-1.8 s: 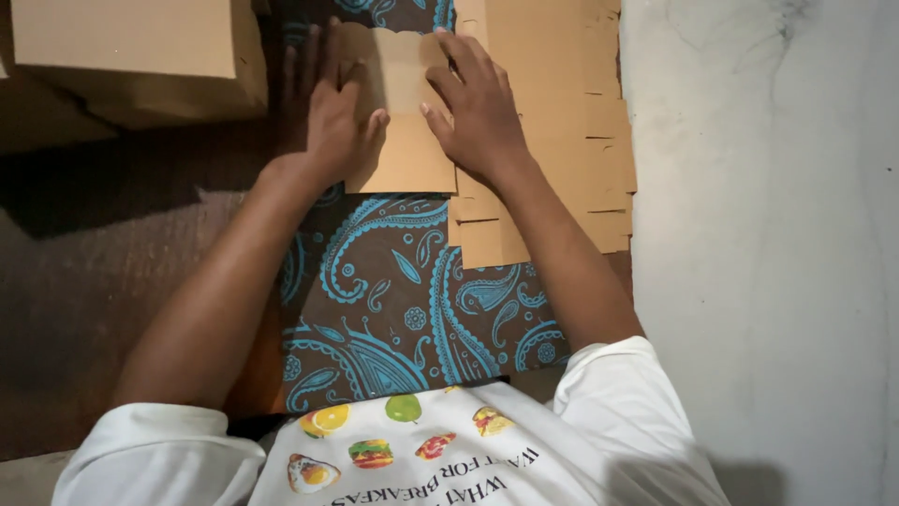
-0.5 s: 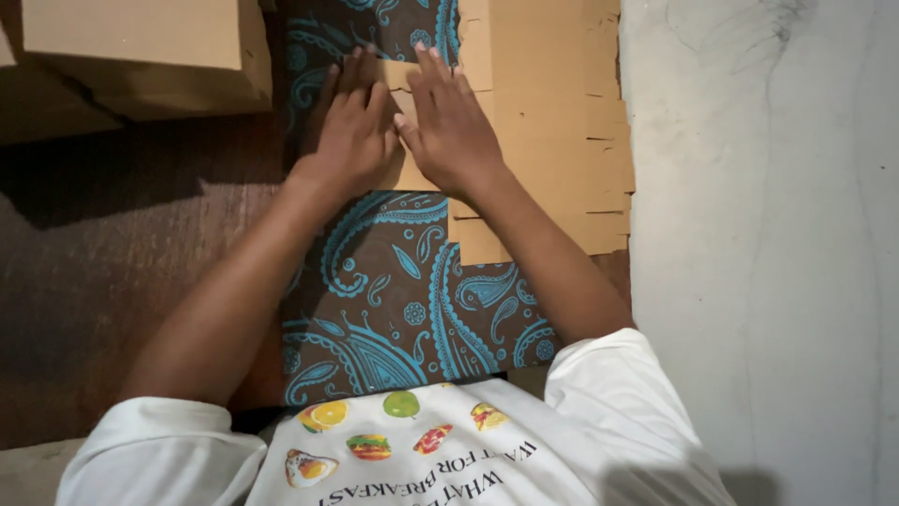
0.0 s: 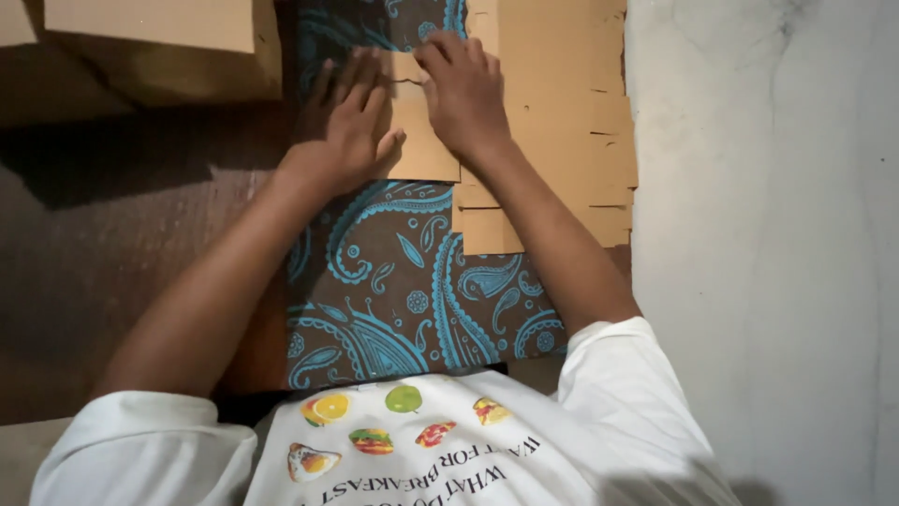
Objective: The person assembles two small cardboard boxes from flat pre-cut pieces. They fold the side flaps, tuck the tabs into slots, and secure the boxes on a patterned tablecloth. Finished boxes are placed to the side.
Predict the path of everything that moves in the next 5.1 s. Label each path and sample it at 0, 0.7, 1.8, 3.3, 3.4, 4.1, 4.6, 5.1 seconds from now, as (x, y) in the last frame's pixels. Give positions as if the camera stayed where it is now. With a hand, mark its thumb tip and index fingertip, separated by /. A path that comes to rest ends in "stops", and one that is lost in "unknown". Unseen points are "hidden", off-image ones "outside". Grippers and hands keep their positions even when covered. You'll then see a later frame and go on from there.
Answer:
brown cardboard clamshell box: (407, 117) (401, 188) (395, 205) (408, 198) stops
left hand: (402, 133)/(389, 75) (393, 233)/(407, 225) (387, 216)/(371, 154) (383, 221)/(374, 153) (384, 222)/(373, 153) (371, 221)/(374, 153) stops
right hand: (423, 77)/(413, 55) (416, 160)/(414, 147) (389, 229)/(394, 157) (424, 222)/(436, 152) stops

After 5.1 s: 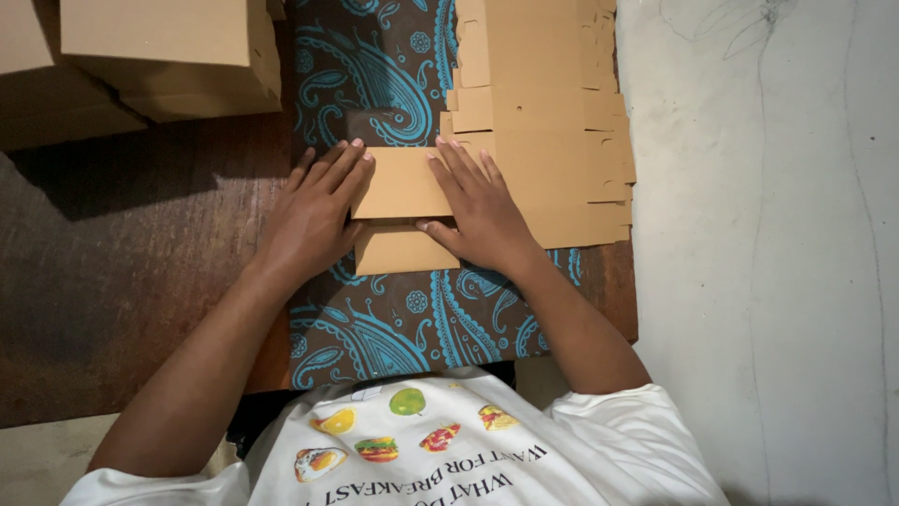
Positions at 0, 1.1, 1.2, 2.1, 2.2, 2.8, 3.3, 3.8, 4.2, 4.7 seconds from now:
brown cardboard clamshell box: (403, 205) (405, 205) (405, 195) (401, 203) (399, 206) (389, 167) (392, 168) stops
left hand: (368, 226)/(370, 159) (362, 180)/(348, 120) (359, 157)/(336, 121) (379, 300)/(391, 272) (380, 300)/(383, 282) (382, 257)/(386, 250) (417, 322)/(398, 308) (424, 83)/(423, 84) (419, 88)/(423, 34) (420, 90)/(424, 58)
right hand: (421, 226)/(429, 157) (447, 186)/(494, 113) (473, 171)/(519, 124) (428, 298)/(423, 268) (434, 307)/(417, 273) (427, 263)/(433, 247) (428, 305)/(436, 284) (430, 58)/(408, 32) (424, 73)/(422, 37) (440, 57)/(432, 40)

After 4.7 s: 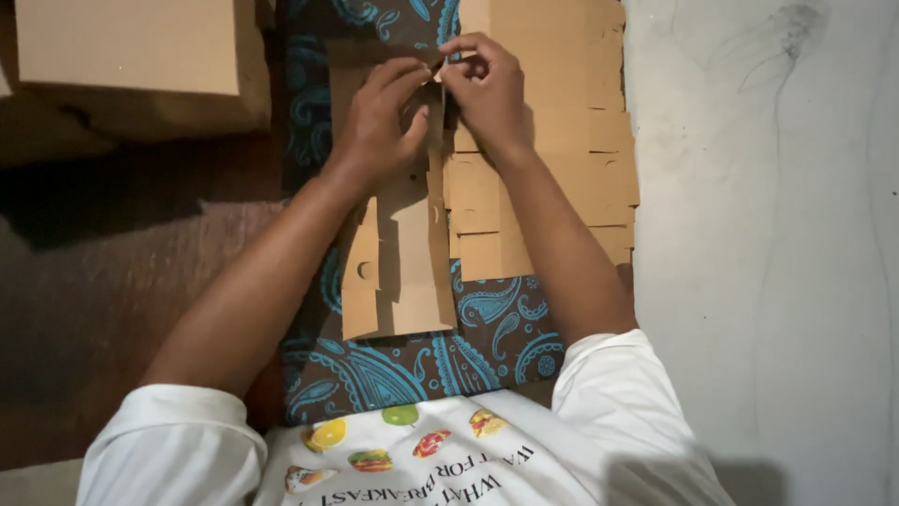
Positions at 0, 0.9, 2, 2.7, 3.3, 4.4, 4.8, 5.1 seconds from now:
left hand: (424, 107)/(430, 74) (437, 121)/(445, 82) (340, 97)/(336, 67) (322, 87)/(336, 58) (319, 87)/(338, 59) (322, 84)/(325, 42) (325, 82)/(323, 46) (331, 85)/(332, 45)
right hand: (447, 73)/(438, 56) (455, 63)/(451, 59) (412, 96)/(392, 58) (356, 106)/(348, 64) (359, 106)/(352, 61) (360, 114)/(341, 68) (358, 114)/(348, 72) (358, 115)/(347, 75)

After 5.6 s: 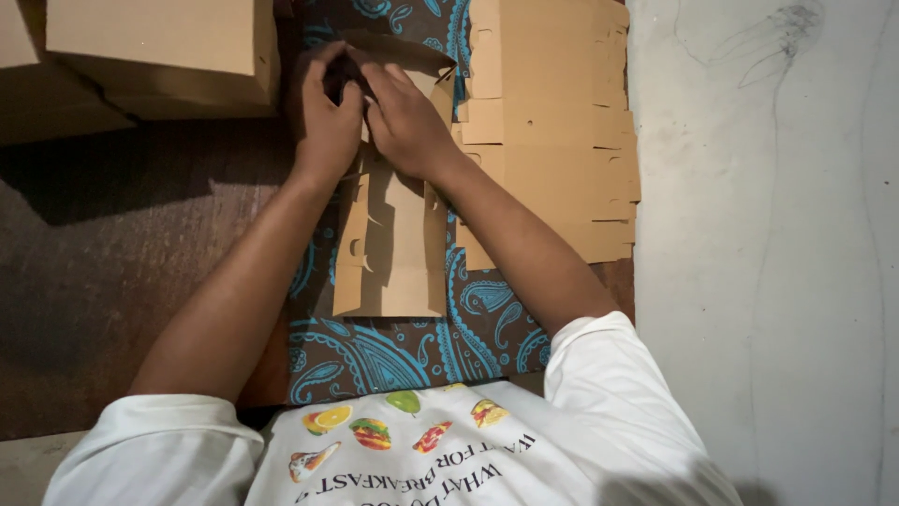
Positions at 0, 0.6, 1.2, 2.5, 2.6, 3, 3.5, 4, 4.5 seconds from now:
brown cardboard clamshell box: (393, 176) (396, 174) (397, 150) (387, 159) (384, 159) (385, 161) (386, 161) (389, 159) (393, 164)
left hand: (349, 79)/(344, 41) (444, 138)/(410, 161) (446, 175)/(445, 169) (454, 200)/(447, 188) (451, 198)/(442, 187) (450, 200)/(448, 187) (439, 197)/(446, 167) (441, 197)/(449, 167) (440, 213)/(442, 188)
right hand: (368, 96)/(350, 53) (437, 206)/(452, 183) (473, 177)/(477, 146) (459, 182)/(468, 161) (465, 180)/(468, 159) (465, 186)/(473, 160) (459, 185)/(465, 170) (458, 183)/(463, 168) (454, 187)/(467, 153)

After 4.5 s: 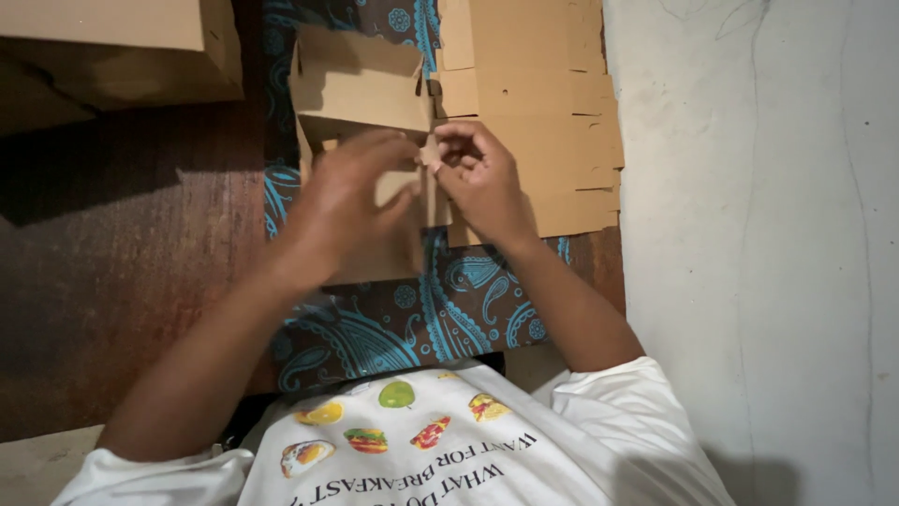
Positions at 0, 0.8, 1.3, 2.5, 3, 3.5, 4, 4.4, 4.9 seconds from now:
brown cardboard clamshell box: (364, 143) (354, 157) (356, 162) (375, 146) (377, 146) (374, 148) stops
left hand: (413, 191)/(414, 164) (302, 148)/(298, 154) (305, 137)/(307, 148) (305, 136)/(310, 139) (305, 134)/(306, 137) (303, 133)/(305, 132) (310, 136)/(309, 137) (311, 136)/(307, 137) (331, 149)/(302, 151)
right hand: (429, 164)/(439, 128) (340, 182)/(333, 150) (302, 246)/(289, 217) (327, 162)/(329, 148) (333, 155)/(318, 128) (337, 152)/(325, 135) (320, 161)/(316, 138) (318, 169)/(321, 157) (379, 192)/(373, 177)

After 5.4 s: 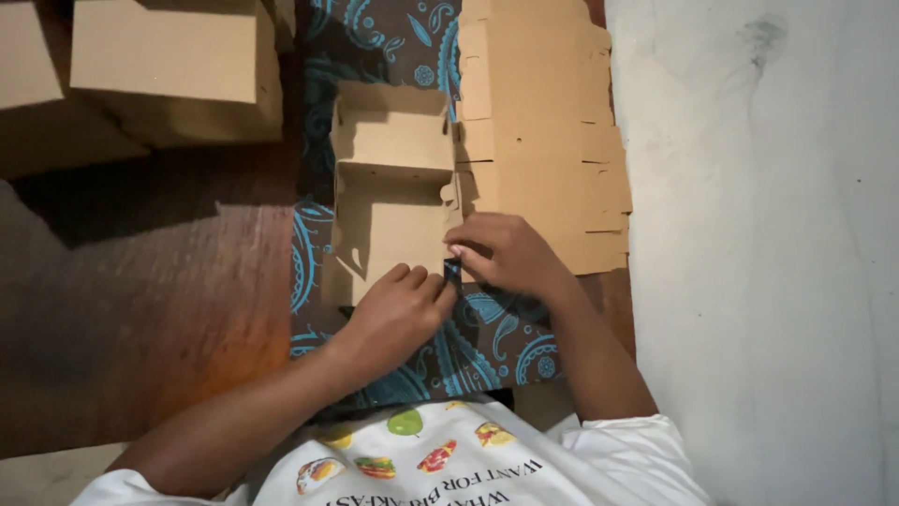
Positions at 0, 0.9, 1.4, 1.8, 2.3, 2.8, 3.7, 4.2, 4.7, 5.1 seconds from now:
left hand: (449, 308)/(451, 287) (438, 257)/(445, 243) (436, 258)/(447, 244) (431, 260)/(446, 247) (434, 263)/(445, 244) (444, 280)/(451, 244) (430, 272)/(434, 234) (430, 267)/(429, 227) (443, 280)/(441, 235) (449, 291)/(451, 240)
right hand: (451, 251)/(441, 238) (450, 240)/(454, 209) stops

